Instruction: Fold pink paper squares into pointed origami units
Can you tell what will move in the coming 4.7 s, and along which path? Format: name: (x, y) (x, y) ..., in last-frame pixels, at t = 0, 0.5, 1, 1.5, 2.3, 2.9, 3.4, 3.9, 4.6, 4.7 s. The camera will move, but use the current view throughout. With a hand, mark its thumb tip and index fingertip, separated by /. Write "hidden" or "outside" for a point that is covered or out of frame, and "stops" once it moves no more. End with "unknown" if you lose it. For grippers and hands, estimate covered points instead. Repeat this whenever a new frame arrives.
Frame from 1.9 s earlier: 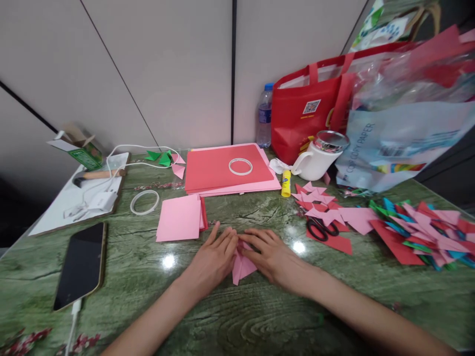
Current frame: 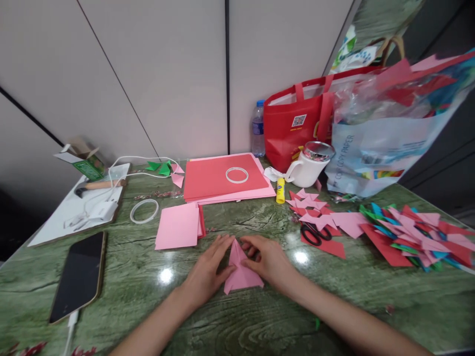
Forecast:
folded pink origami unit: (240, 269) (236, 259) (231, 261) (231, 256) (234, 257) (232, 262) (236, 261) stops
left hand: (231, 267)/(235, 239) (231, 254)/(229, 234) (229, 256)/(230, 247) (231, 261)/(234, 258) (241, 284)/(238, 257) (233, 269)/(233, 268) (243, 275)/(233, 270) (244, 271)/(234, 272) (242, 266)/(235, 263) (242, 267)/(235, 263)
right hand: (245, 263)/(239, 245) (239, 253)/(248, 243) (240, 262)/(236, 260) (238, 260)/(239, 262) (244, 258)/(244, 259) (244, 266)/(253, 267) (235, 266)/(239, 268) (234, 262)/(237, 267) (235, 268)/(239, 268) (236, 268)/(240, 268)

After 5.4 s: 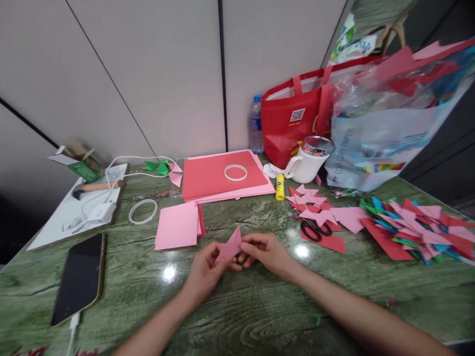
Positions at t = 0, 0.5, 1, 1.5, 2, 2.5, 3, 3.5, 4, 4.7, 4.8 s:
folded pink origami unit: (230, 248) (237, 257) (233, 253) (231, 250) (228, 251) (230, 254) (234, 258) (234, 262) (231, 257) (225, 263) (225, 264)
left hand: (237, 256)/(233, 257) (230, 252)/(235, 247) (228, 255)/(232, 244) (234, 260)/(230, 235) (229, 252)/(226, 238) (230, 251)/(232, 241) (236, 259)/(235, 244) (235, 258)/(233, 250) (234, 257)/(237, 252) (233, 257)/(231, 242) (233, 256)/(231, 241)
right hand: (240, 247)/(235, 250) (240, 251)/(246, 244) (240, 260)/(237, 242) (242, 258)/(235, 241) (242, 249)/(238, 241) (248, 249)/(232, 247) (248, 252)/(238, 242) (249, 253)/(240, 251) (245, 258)/(240, 252) (242, 257)/(237, 251) (242, 255)/(236, 250)

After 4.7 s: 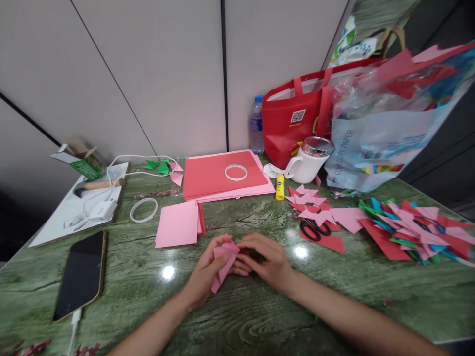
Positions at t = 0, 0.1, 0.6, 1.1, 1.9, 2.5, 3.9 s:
folded pink origami unit: (225, 261) (225, 261) (226, 263) (226, 258) (233, 250) (235, 257) (238, 248)
left hand: (233, 255)/(232, 240) (233, 254)/(232, 240) (231, 249)/(233, 244) (238, 258)/(237, 246) (233, 253)/(233, 245) (236, 253)/(235, 267) (239, 261)/(239, 238)
right hand: (242, 255)/(237, 249) (242, 253)/(236, 248) (240, 253)/(236, 250) (237, 252)/(238, 252) (237, 255)/(238, 249) (233, 262)/(242, 262) (237, 246)/(239, 241)

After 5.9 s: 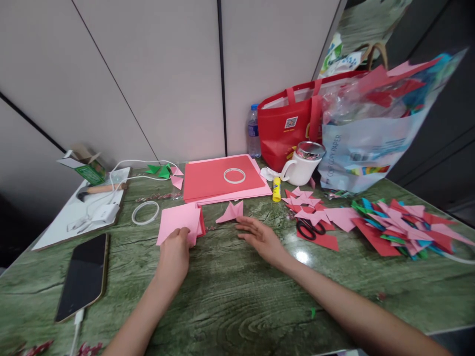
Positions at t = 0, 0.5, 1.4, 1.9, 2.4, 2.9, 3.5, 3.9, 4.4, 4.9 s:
pink paper square: (179, 222) (216, 222) (229, 242) (229, 243) (228, 245) (225, 244) (226, 247) (224, 245) (221, 243) (212, 238)
black-handled scissors: (309, 228) (309, 228) (309, 228) (309, 228) (309, 228) (302, 226) (305, 226) (291, 244) (275, 247) (251, 246)
left hand: (186, 241)/(191, 236) (203, 245)/(210, 239) (222, 240)/(221, 232) (219, 240)/(218, 232) (222, 241)/(224, 245) (219, 238)/(221, 242) (219, 239)/(223, 240) (217, 239)/(220, 244) (214, 237)/(215, 247) (208, 233)/(206, 245)
right hand: (242, 236)/(239, 222) (247, 228)/(234, 230) (241, 247)/(240, 217) (245, 233)/(244, 227) (249, 226)/(248, 231) (307, 226)/(306, 221) (309, 228)/(310, 221) (298, 241)/(293, 233) (280, 251)/(269, 243) (242, 255)/(238, 244)

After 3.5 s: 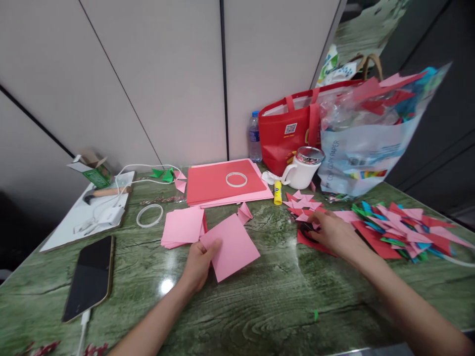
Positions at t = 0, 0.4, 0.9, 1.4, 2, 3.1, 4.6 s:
pink paper square: (230, 247) (229, 246) (226, 243) (218, 238) (226, 246) (227, 246) (230, 248)
black-handled scissors: (307, 228) (293, 245) (277, 249) (255, 246) (261, 250) stops
left hand: (223, 240)/(226, 242) (221, 240)/(223, 246) (219, 239)/(219, 248) (212, 234)/(210, 246) (220, 241)/(215, 259) (221, 242)/(218, 255) (225, 243)/(222, 251)
right hand: (311, 231)/(311, 224) (300, 242)/(295, 235) (283, 253)/(272, 245) (246, 255)/(241, 245) (248, 264)/(248, 252) stops

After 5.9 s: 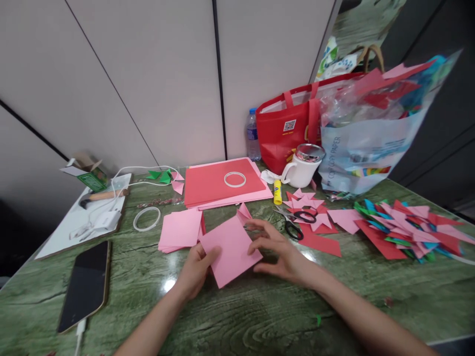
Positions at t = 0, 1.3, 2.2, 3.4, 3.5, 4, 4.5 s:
pink paper square: (231, 250) (242, 262) (240, 259) (241, 260) (242, 260) (243, 261) (245, 263)
left hand: (225, 249)/(225, 244) (235, 263)/(232, 248) (235, 263)/(230, 244) (234, 262)/(232, 244) (233, 263)/(233, 246) (234, 264)/(234, 250) (238, 268)/(239, 255)
right hand: (254, 268)/(250, 257) (247, 257)/(244, 250) (244, 255)/(244, 249) (247, 256)/(246, 248) (247, 256)/(246, 247) (248, 256)/(247, 249) (247, 254)/(244, 254)

